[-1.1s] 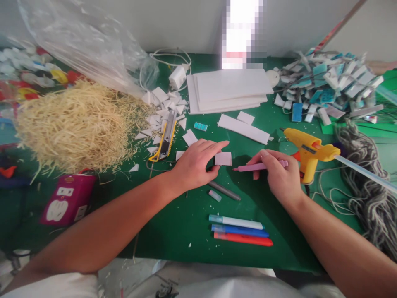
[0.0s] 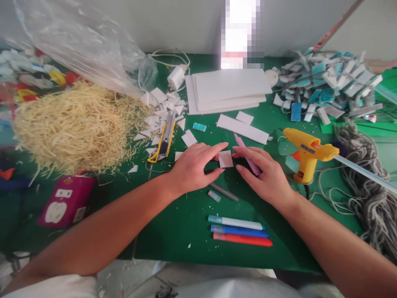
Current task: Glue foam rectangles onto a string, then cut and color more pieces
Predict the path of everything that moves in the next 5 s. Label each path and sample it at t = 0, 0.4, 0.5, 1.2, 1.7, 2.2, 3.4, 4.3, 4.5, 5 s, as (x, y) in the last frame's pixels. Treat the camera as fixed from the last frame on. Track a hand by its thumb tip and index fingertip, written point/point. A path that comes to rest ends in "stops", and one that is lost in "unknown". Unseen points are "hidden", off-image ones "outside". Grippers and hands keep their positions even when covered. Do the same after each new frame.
pink marker pen: (247, 155) (248, 157) (248, 157) (247, 159) (262, 160) (256, 159) (256, 160) (254, 160) (256, 166) (254, 160)
right hand: (239, 165)/(230, 149) (240, 164)/(230, 150) (240, 165)/(230, 151) (239, 166)/(230, 154) (250, 151)/(246, 154) (238, 153)/(242, 156) (239, 156)/(242, 156) (242, 156)/(240, 160) (242, 158)/(241, 163) (239, 155)/(240, 155)

